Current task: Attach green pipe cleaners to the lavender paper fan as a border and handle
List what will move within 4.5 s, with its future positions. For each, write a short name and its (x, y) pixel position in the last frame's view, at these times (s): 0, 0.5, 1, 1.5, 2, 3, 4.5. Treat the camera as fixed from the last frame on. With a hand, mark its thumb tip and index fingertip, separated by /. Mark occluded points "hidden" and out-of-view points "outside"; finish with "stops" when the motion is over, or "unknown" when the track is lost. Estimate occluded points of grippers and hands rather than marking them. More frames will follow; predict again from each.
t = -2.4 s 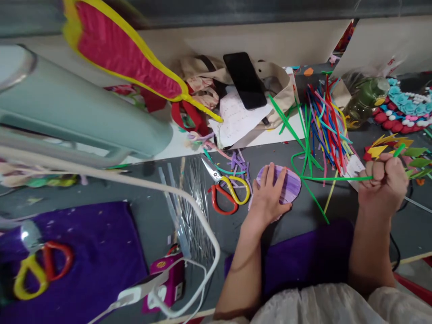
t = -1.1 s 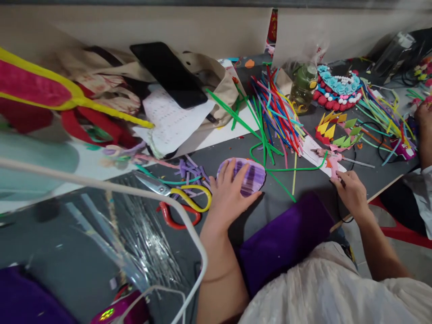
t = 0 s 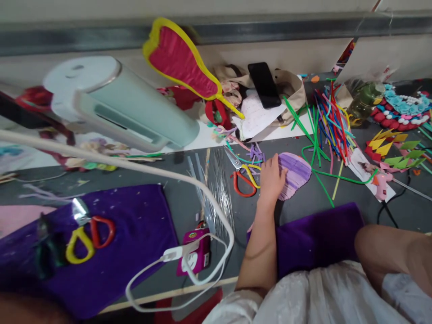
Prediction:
scissors with red and yellow handles: (243, 170) (243, 170) (243, 170) (243, 170) (230, 172) (226, 172) (226, 172)
left hand: (285, 169)/(280, 155) (281, 169)/(278, 155) (274, 168)/(275, 155) (265, 173)/(266, 158) (252, 173)/(243, 165) (260, 161)/(261, 158) (283, 167)/(275, 152)

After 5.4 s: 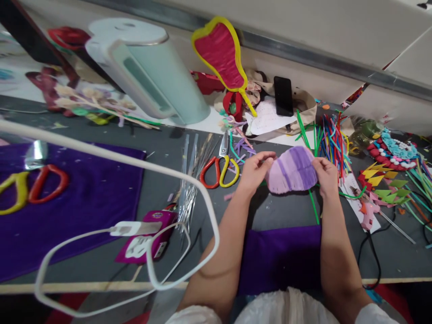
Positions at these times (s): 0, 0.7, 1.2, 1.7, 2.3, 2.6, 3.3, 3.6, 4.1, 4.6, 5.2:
lavender striped fan with pink handle: (291, 171) (315, 174) (294, 197) (270, 164) (301, 191) (288, 177) (286, 175) (280, 196) (284, 199) stops
long green pipe cleaners: (340, 193) (340, 193) (340, 193) (340, 193) (340, 193) (340, 193) (340, 193) (340, 193) (323, 181) (324, 181) (301, 177)
left hand: (275, 160)/(277, 156) (290, 195)/(297, 173) (289, 171)/(291, 165) (256, 155)/(256, 149) (291, 171)/(295, 164) (275, 160)/(277, 156) (266, 152)/(270, 153) (275, 168)/(274, 166) (284, 172)/(286, 172) (285, 172)/(286, 172) (284, 171)/(288, 168)
right hand: (312, 161)/(310, 162) (336, 158)/(334, 157) (304, 165)/(300, 165) (313, 173)/(311, 175) (315, 167)/(310, 166) (319, 159)/(310, 165) (301, 170)/(302, 172) (295, 188)/(296, 188) (308, 170)/(306, 170) (304, 172)/(305, 172) (290, 173)/(284, 171)

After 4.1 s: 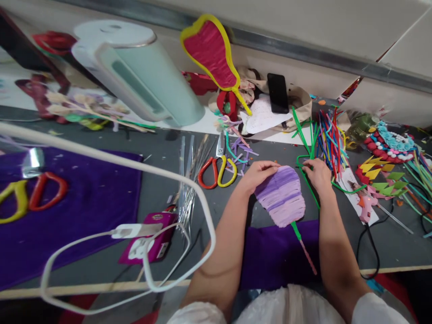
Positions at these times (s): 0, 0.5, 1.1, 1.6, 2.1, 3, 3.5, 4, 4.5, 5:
long green pipe cleaners: (320, 176) (320, 177) (294, 174) (286, 167) (282, 153) (280, 160) (271, 182) (275, 163) (280, 159) (283, 170)
left hand: (281, 169)/(283, 169) (281, 170)/(284, 170) (281, 169)/(285, 166) (261, 148)/(277, 155) (264, 150)/(272, 153) (238, 146)/(243, 140) (256, 148)/(256, 152) (243, 150)/(243, 147) (259, 154)/(261, 152) (280, 167)/(284, 166)
right hand: (305, 167)/(303, 166) (302, 169)/(302, 169) (286, 171)/(280, 168) (283, 171)/(275, 166) (274, 188)/(261, 187) (327, 156)/(328, 153) (296, 169)/(297, 160) (316, 164)/(320, 154) (288, 173)/(283, 170) (300, 176)/(294, 176)

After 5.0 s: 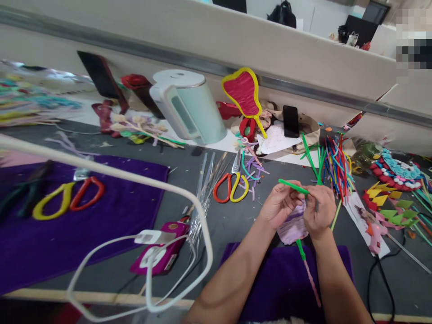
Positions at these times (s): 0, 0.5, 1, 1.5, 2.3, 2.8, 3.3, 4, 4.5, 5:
long green pipe cleaners: (297, 188) (292, 186) (279, 178) (285, 183) (294, 189) (296, 191) (303, 190) (307, 188) (310, 195) (299, 186)
left hand: (293, 186)/(296, 185) (285, 180)/(284, 181) (270, 167)/(268, 172) (278, 170)/(274, 174) (288, 175)/(284, 178) (292, 177)/(289, 178) (284, 172)/(287, 174) (290, 177)/(291, 173) (295, 180)/(295, 178) (283, 173)/(282, 172)
right hand: (310, 195)/(305, 195) (300, 199)/(297, 187) (300, 189)/(294, 182) (293, 194)/(288, 182) (302, 183)/(295, 185) (296, 186)/(296, 189) (302, 185)/(303, 189) (306, 183)/(306, 180) (307, 183)/(305, 184) (297, 190)/(297, 184)

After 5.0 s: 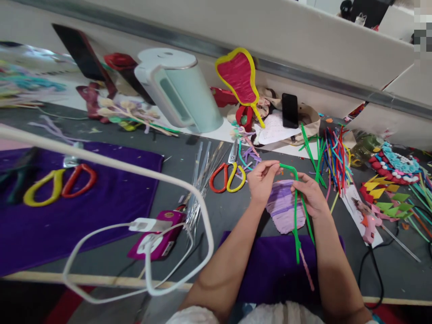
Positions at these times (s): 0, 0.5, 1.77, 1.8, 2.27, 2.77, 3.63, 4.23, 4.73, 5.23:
lavender striped fan with pink handle: (286, 207) (286, 207) (286, 207) (286, 207) (286, 207) (288, 207) (289, 202) (281, 193) (279, 195) (267, 190)
long green pipe cleaners: (296, 178) (292, 178) (322, 185) (322, 185) (328, 184) (330, 182) (319, 171) (315, 164) (307, 165) (295, 162)
left hand: (280, 165)/(279, 163) (271, 160)/(270, 159) (284, 182)/(283, 181) (284, 183)/(283, 182) (285, 185)/(278, 182) (284, 186)/(278, 184) (287, 181)/(285, 176) (290, 180)/(289, 168) (283, 169)/(283, 173) (265, 162)/(263, 164)
right hand: (293, 182)/(294, 176) (289, 182)/(288, 172) (324, 171)/(326, 167) (325, 171)/(327, 167) (332, 172)/(333, 169) (333, 170)/(328, 173) (323, 172)/(316, 175) (318, 178)/(311, 174) (311, 177)/(309, 170) (314, 188)/(308, 176)

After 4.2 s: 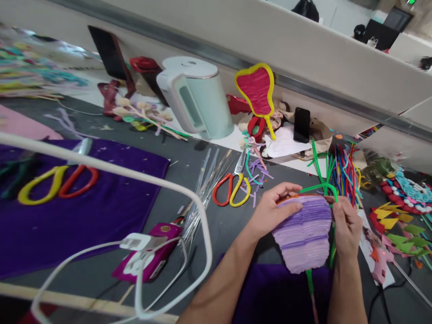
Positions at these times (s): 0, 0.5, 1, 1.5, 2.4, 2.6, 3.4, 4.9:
lavender striped fan with pink handle: (303, 233) (298, 229) (287, 223) (296, 262) (298, 254) (298, 254) (297, 252) (294, 250)
long green pipe cleaners: (331, 189) (322, 189) (309, 184) (325, 213) (321, 218) stops
left hand: (305, 206)/(302, 190) (297, 192)/(296, 195) (278, 182)/(274, 182) (300, 206)/(295, 206) (302, 208)/(296, 208) (301, 208)/(295, 208) (299, 221)/(298, 208) (297, 214)/(296, 205)
right hand: (334, 205)/(325, 199) (325, 203)/(322, 193) (328, 216)/(320, 200) (332, 208)/(326, 202) (317, 212)/(317, 213) (316, 215)/(315, 214) (319, 215)/(320, 215) (319, 213)/(319, 217)

